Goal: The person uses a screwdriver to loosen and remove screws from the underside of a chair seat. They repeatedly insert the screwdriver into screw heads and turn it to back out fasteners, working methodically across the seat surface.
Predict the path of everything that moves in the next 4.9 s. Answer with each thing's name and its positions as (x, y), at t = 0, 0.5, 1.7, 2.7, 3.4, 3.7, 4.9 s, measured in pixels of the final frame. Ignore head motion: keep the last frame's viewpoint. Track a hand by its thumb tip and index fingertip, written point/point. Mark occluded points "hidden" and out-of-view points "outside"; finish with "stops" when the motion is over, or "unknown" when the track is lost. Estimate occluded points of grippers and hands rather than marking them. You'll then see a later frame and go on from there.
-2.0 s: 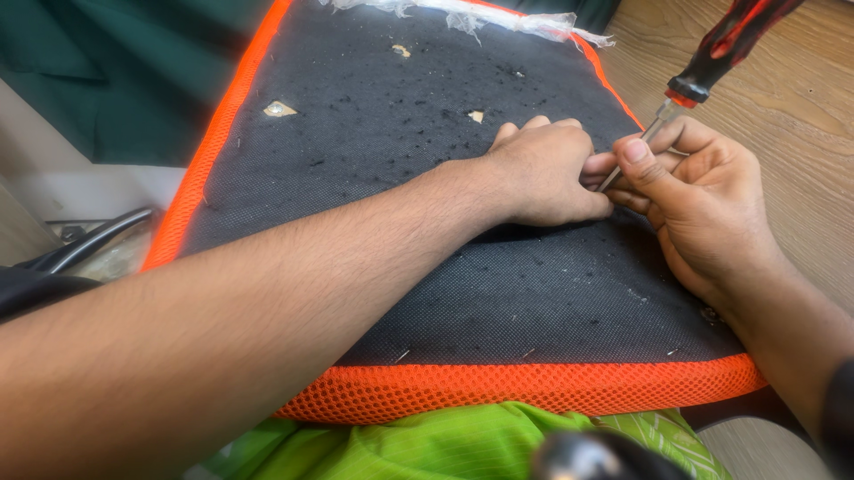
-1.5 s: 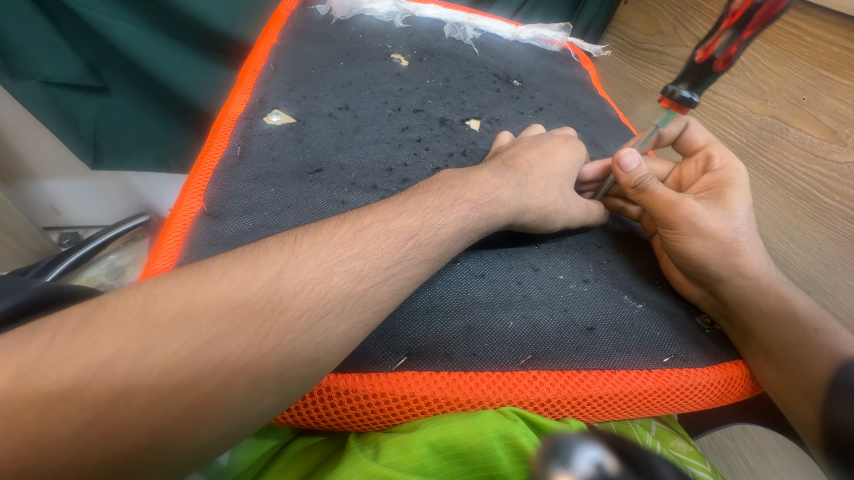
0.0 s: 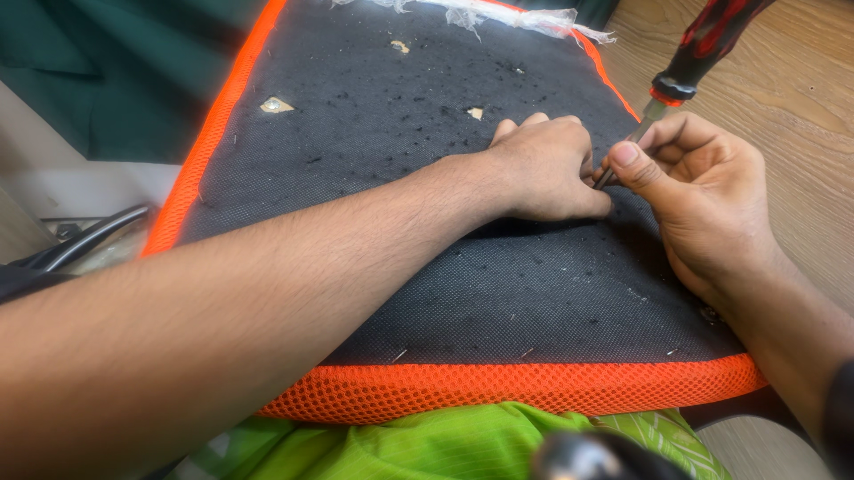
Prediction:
red and black screwdriver: (677, 83) (675, 72) (722, 81) (745, 81) (687, 99) (690, 95) (705, 86)
left hand: (603, 216)/(572, 197) (607, 222)/(573, 200) (605, 221)/(587, 178) (602, 188)/(601, 165) (603, 199)/(577, 176) stops
right hand: (623, 154)/(629, 145) (630, 141)/(624, 141) (669, 122)/(659, 130) (670, 120)/(672, 122) (614, 154)/(622, 140) (620, 147)/(627, 138) (629, 144)/(637, 129)

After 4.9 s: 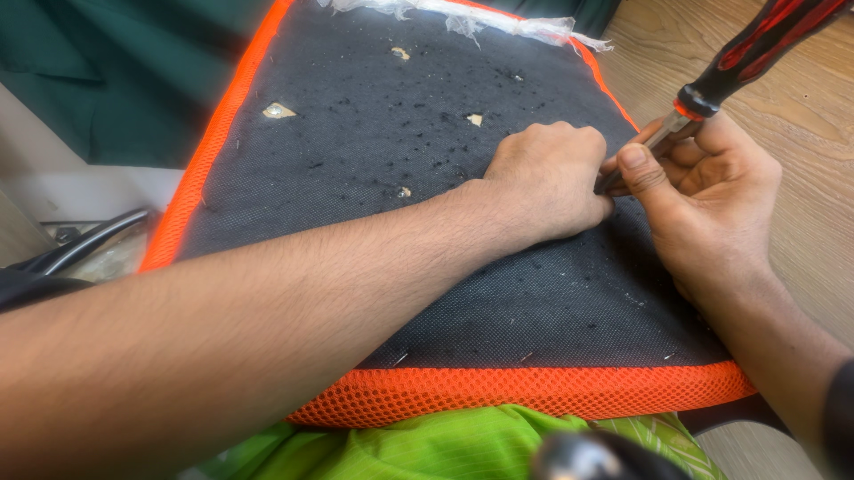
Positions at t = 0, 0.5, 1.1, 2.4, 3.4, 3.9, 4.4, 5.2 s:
red and black screwdriver: (702, 96) (701, 96) (700, 94) (676, 93) (660, 110) (687, 113) (673, 112) (652, 118)
left hand: (603, 207)/(577, 179) (605, 206)/(576, 180) (605, 209)/(576, 185) (602, 206)/(578, 191) (633, 222)/(574, 197) (626, 212)/(578, 194) (619, 208)/(578, 188) (594, 195)/(580, 192)
right hand: (629, 152)/(636, 137) (625, 150)/(635, 139) (622, 153)/(635, 138) (612, 160)/(624, 156) (612, 164)/(630, 152) (617, 168)/(633, 149) (619, 165)/(636, 162) (600, 175)/(609, 158)

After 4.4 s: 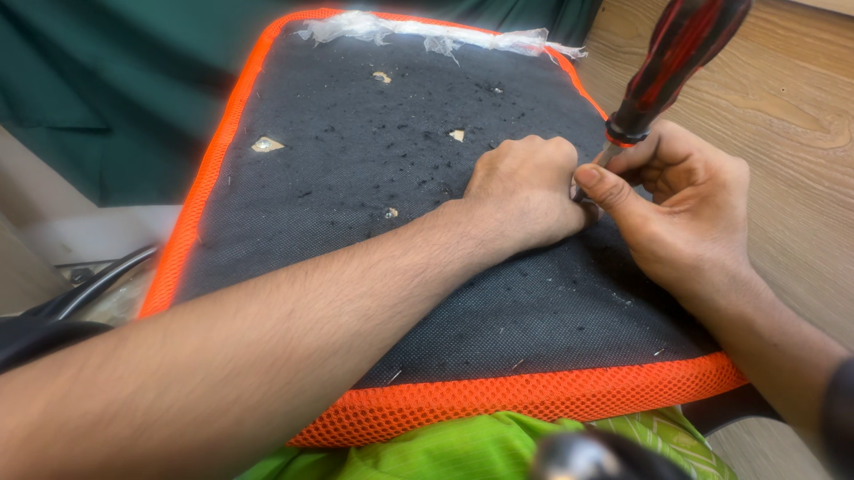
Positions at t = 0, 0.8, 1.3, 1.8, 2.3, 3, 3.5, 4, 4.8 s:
red and black screwdriver: (631, 121) (611, 129) (614, 115) (608, 123) (639, 106) (602, 108) (613, 120) (635, 124) (644, 118)
left hand: (593, 213)/(553, 196) (568, 202)/(555, 200) (586, 213)/(556, 198) (581, 201)/(557, 192) (588, 207)/(554, 200) (567, 213)/(553, 197) (583, 228)/(556, 213) stops
right hand: (586, 173)/(602, 170) (569, 184)/(576, 168) (584, 175)/(575, 176) (577, 180)/(578, 161) (591, 167)/(600, 163) (575, 185)/(591, 162) (575, 175)/(591, 161) (596, 163)/(604, 148) (619, 144)/(658, 124)

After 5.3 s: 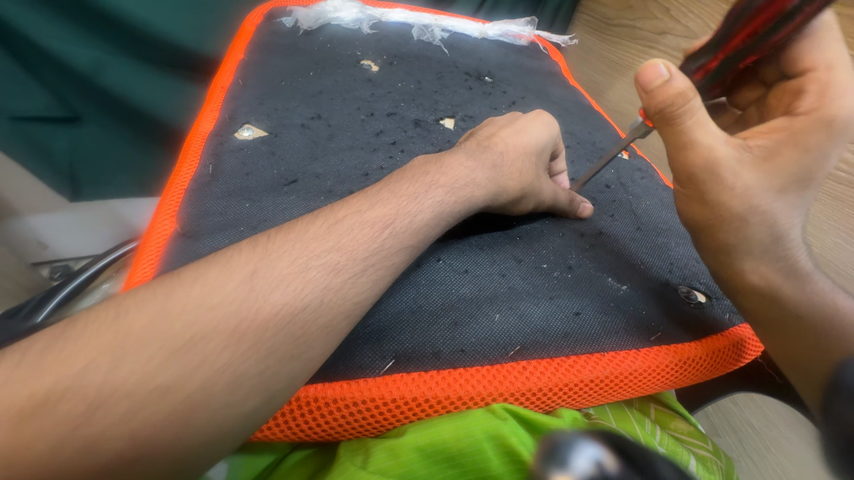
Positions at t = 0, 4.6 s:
left hand: (584, 219)/(546, 207) (597, 196)/(551, 183)

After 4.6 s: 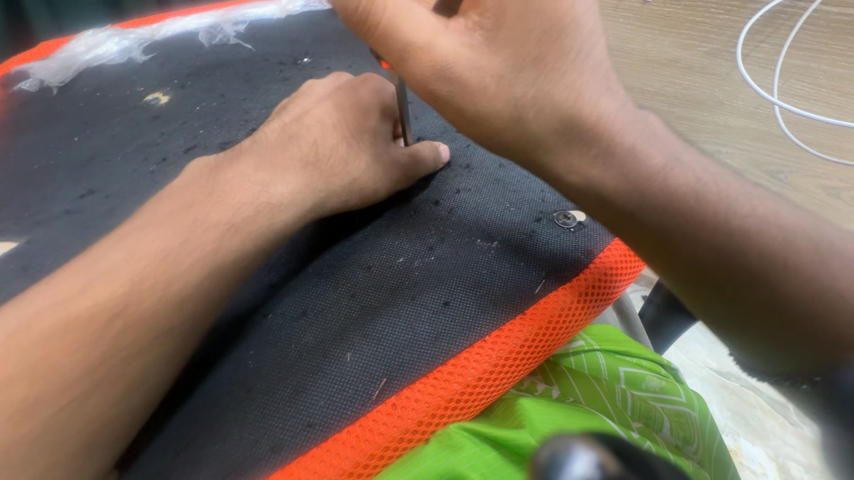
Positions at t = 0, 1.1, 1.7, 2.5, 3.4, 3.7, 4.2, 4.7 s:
red and black screwdriver: hidden (440, 54) (472, 57) (415, 105) (392, 100) (444, 83) (470, 67) (477, 20)
left hand: (439, 156)/(392, 156) (450, 155)/(435, 140) (448, 160)/(432, 155) (424, 155)/(385, 168) (440, 213)/(380, 173) (423, 216)/(371, 203) (428, 200)/(376, 192) (433, 201)/(381, 204)

